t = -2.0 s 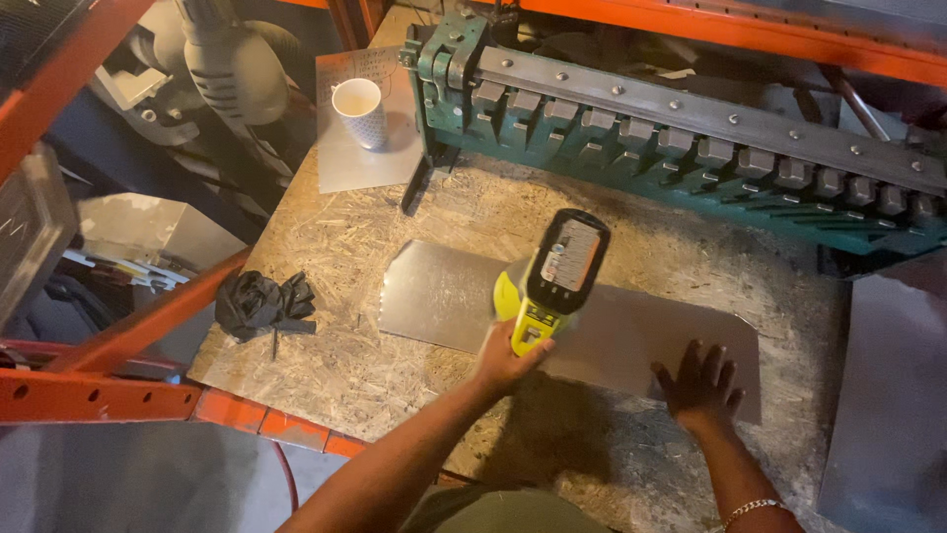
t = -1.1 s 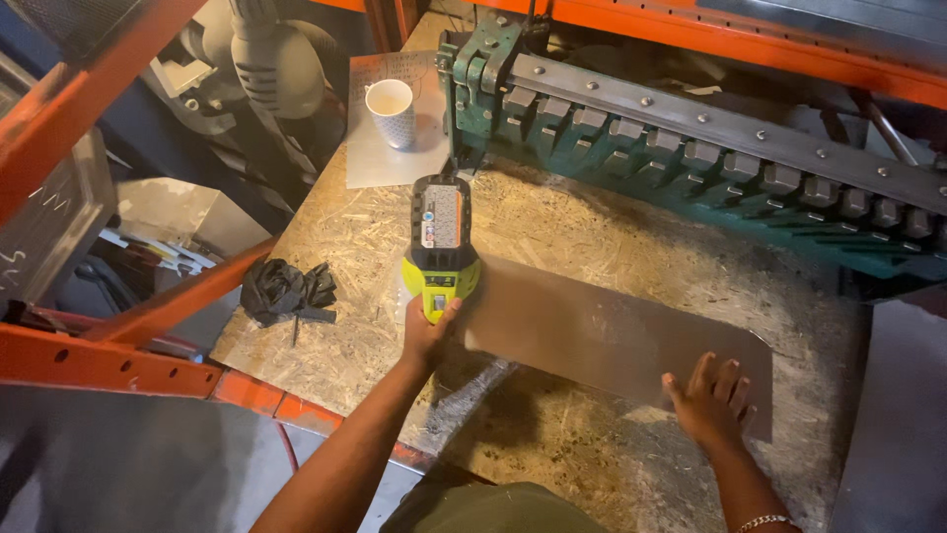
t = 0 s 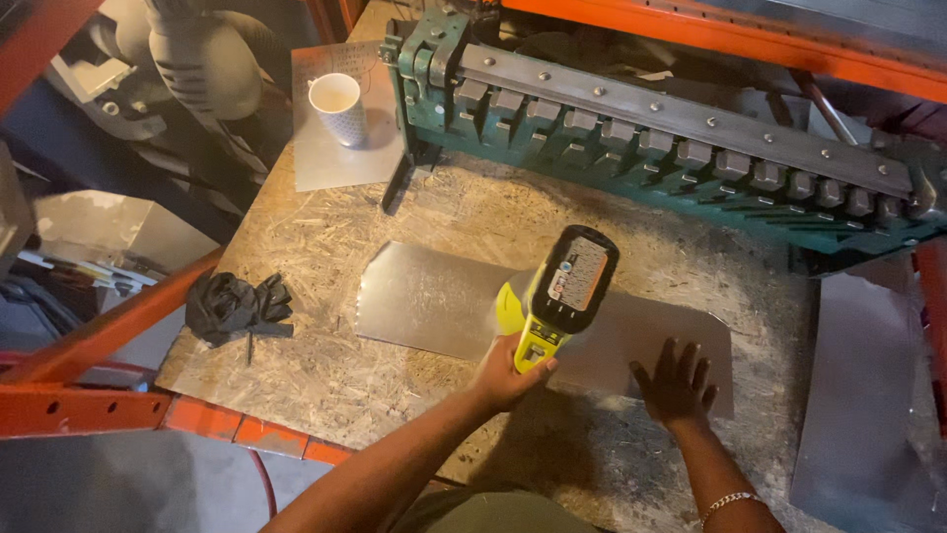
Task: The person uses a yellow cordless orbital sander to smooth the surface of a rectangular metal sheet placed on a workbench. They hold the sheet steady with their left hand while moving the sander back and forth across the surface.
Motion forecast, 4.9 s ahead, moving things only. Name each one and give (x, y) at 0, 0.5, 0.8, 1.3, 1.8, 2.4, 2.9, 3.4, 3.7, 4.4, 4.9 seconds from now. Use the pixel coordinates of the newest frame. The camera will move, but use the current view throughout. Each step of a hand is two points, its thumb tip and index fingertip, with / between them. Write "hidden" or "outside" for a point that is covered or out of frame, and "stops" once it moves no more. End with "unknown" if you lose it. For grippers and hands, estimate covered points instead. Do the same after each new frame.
yellow cordless orbital sander: (556, 299) (502, 288) (430, 270) (386, 276) (396, 293) (380, 286) (451, 298) (565, 323) (587, 330) (431, 299) (374, 265)
left hand: (556, 363)/(544, 367) (499, 347)/(494, 347) (440, 324)/(440, 334) (401, 333)/(399, 341) (411, 353)/(404, 366) (404, 343)/(396, 357) (466, 363)/(460, 370) (565, 389)/(548, 391) (579, 396)/(568, 392) (445, 361)/(439, 369) (400, 318)/(394, 335)

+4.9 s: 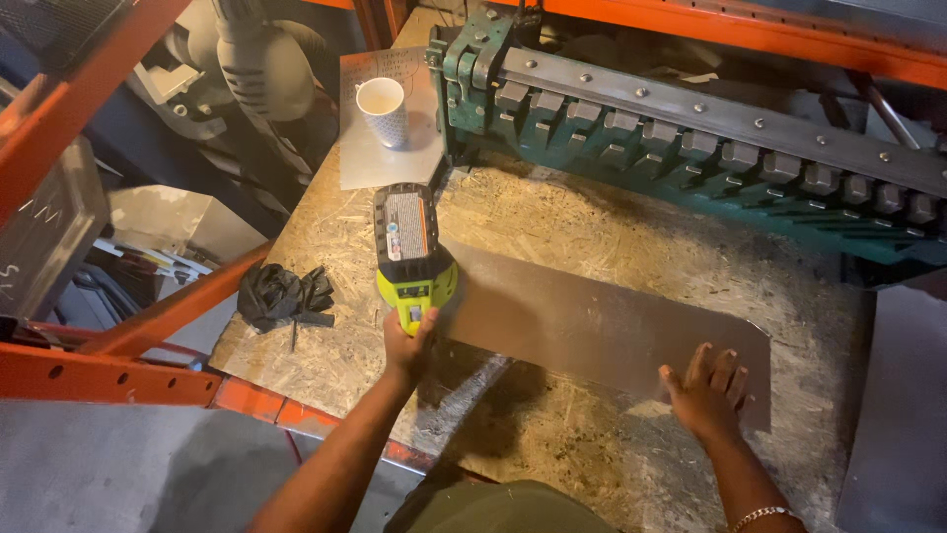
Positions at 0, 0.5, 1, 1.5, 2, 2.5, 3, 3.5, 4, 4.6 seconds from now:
yellow cordless orbital sander: (411, 259) (477, 245) (558, 276) (563, 301) (469, 270) (419, 245) (409, 292) (432, 244) (440, 278) (450, 257)
left hand: (434, 311)/(427, 328) (497, 297)/(495, 297) (564, 339)/(551, 342) (557, 368)/(546, 369) (479, 326)/(472, 335) (433, 298)/(425, 315) (420, 351)/(418, 361) (447, 295)/(439, 310) (451, 339)/(446, 350) (471, 315)/(467, 324)

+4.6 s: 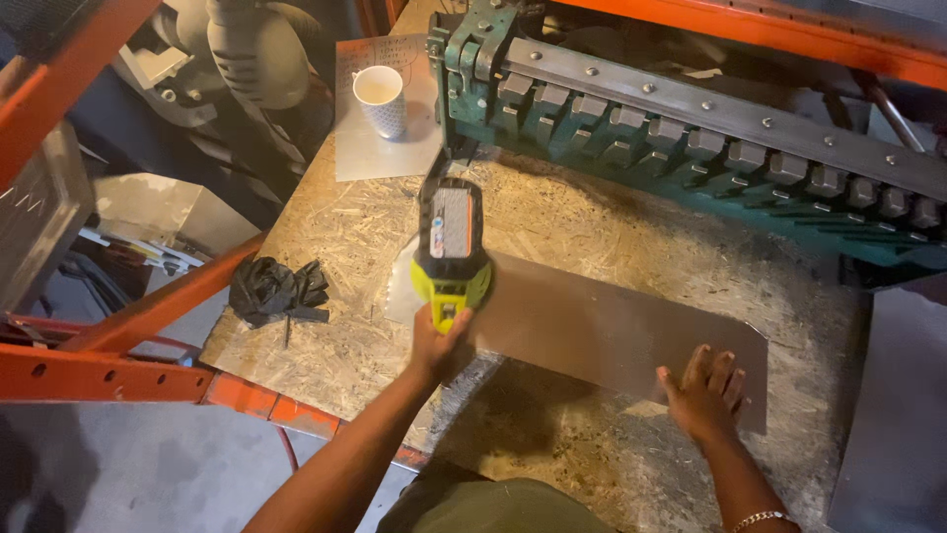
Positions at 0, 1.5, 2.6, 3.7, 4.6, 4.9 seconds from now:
yellow cordless orbital sander: (450, 255) (418, 244) (560, 289) (408, 257) (542, 277) (590, 290)
left hand: (471, 315)/(467, 323) (450, 294)/(444, 305) (554, 350)/(541, 355) (432, 310)/(426, 318) (546, 338)/(532, 341) (582, 346)/(566, 350)

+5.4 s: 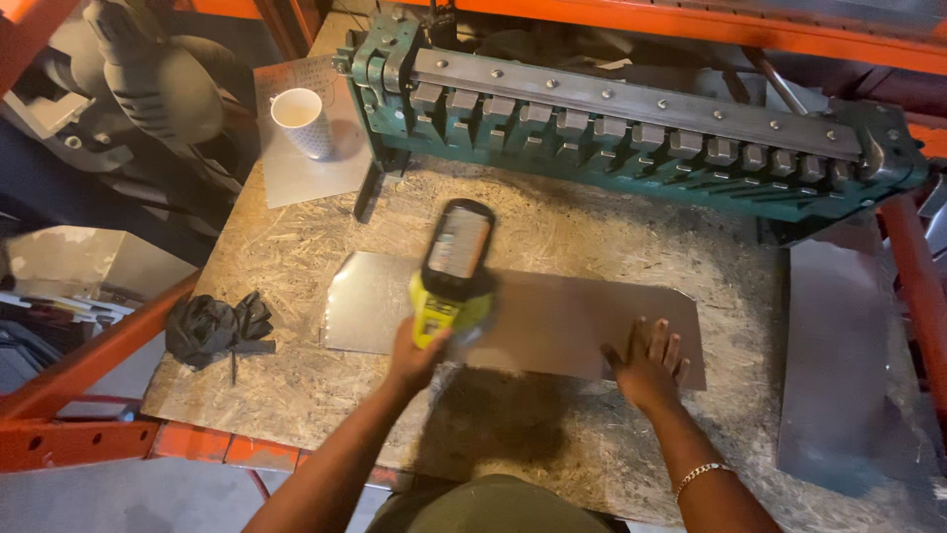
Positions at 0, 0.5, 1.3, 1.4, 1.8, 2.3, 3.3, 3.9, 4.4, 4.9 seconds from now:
yellow cordless orbital sander: (453, 275) (349, 267) (491, 269) (512, 273) (541, 290) (404, 283) (397, 300) (536, 291) (460, 269) (342, 256)
left hand: (450, 326)/(443, 335) (378, 313)/(375, 324) (502, 325)/(489, 330) (521, 329)/(506, 334) (535, 347)/(524, 352) (411, 340)/(413, 342) (417, 357)/(412, 373) (533, 351)/(527, 355) (463, 324)/(464, 331) (363, 302)/(360, 326)

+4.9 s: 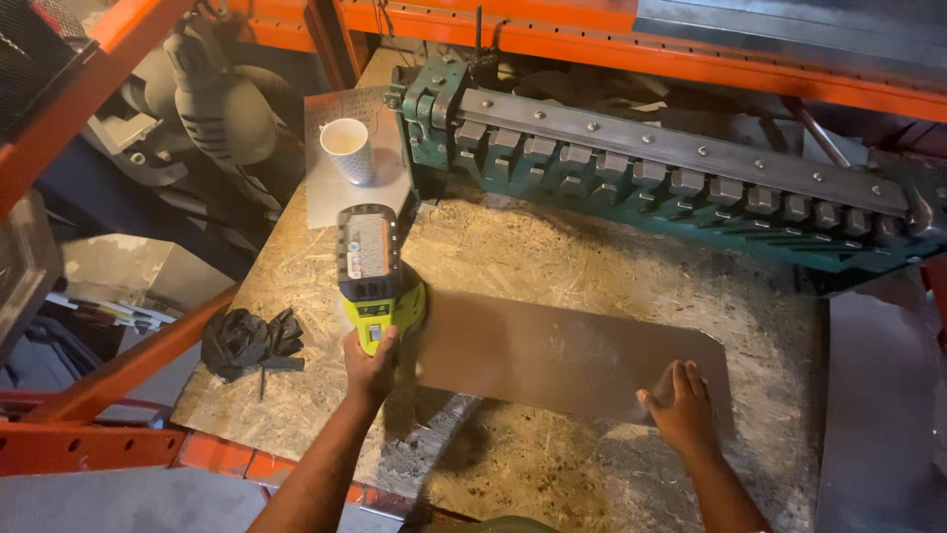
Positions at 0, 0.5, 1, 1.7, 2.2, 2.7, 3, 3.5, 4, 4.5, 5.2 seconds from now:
yellow cordless orbital sander: (377, 281) (439, 293) (559, 310) (536, 316) (399, 306) (393, 326) (450, 326) (592, 342) (610, 333) (456, 304) (406, 307)
left hand: (394, 328)/(390, 351) (451, 347)/(442, 362) (569, 369)/(554, 372) (530, 376)/(528, 372) (415, 363)/(409, 371) (414, 384)/(404, 402) (458, 388)/(443, 403) (585, 402)/(575, 404) (604, 390)/(587, 392) (459, 362)/(454, 373) (405, 367)/(396, 381)
right hand: (640, 393)/(678, 360) (641, 394)/(679, 362) (641, 389)/(668, 367) (634, 392)/(671, 393) (641, 394)/(678, 361) (640, 392)/(679, 359) (642, 395)/(675, 361) (676, 401)/(686, 379) (652, 398)/(669, 367) (657, 410)/(682, 363) (653, 407)/(680, 362)

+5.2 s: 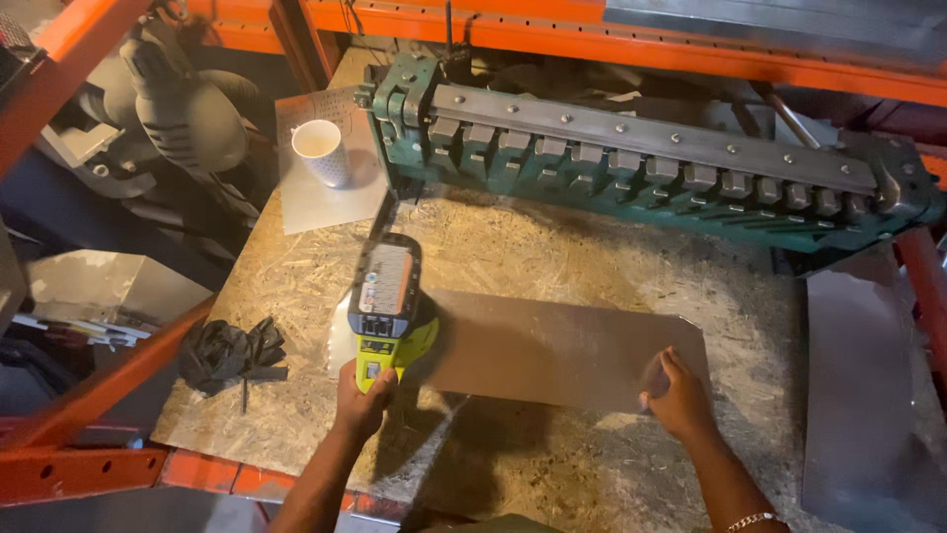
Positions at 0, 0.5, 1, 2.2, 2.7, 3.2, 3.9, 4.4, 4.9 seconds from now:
yellow cordless orbital sander: (389, 311) (481, 332) (561, 346) (524, 363) (684, 369) (726, 350) (558, 312) (527, 352) (664, 370)
left hand: (391, 371)/(383, 387) (472, 396)/(473, 397) (563, 414)/(557, 416) (407, 322)/(383, 288) stops
right hand: (642, 396)/(666, 350) (654, 401)/(657, 355) (589, 390)/(585, 438) (534, 421)/(539, 436) (689, 415)/(673, 432) (732, 375)/(713, 396) (553, 347)/(558, 358) (540, 407)/(547, 423) (669, 419)/(654, 438)

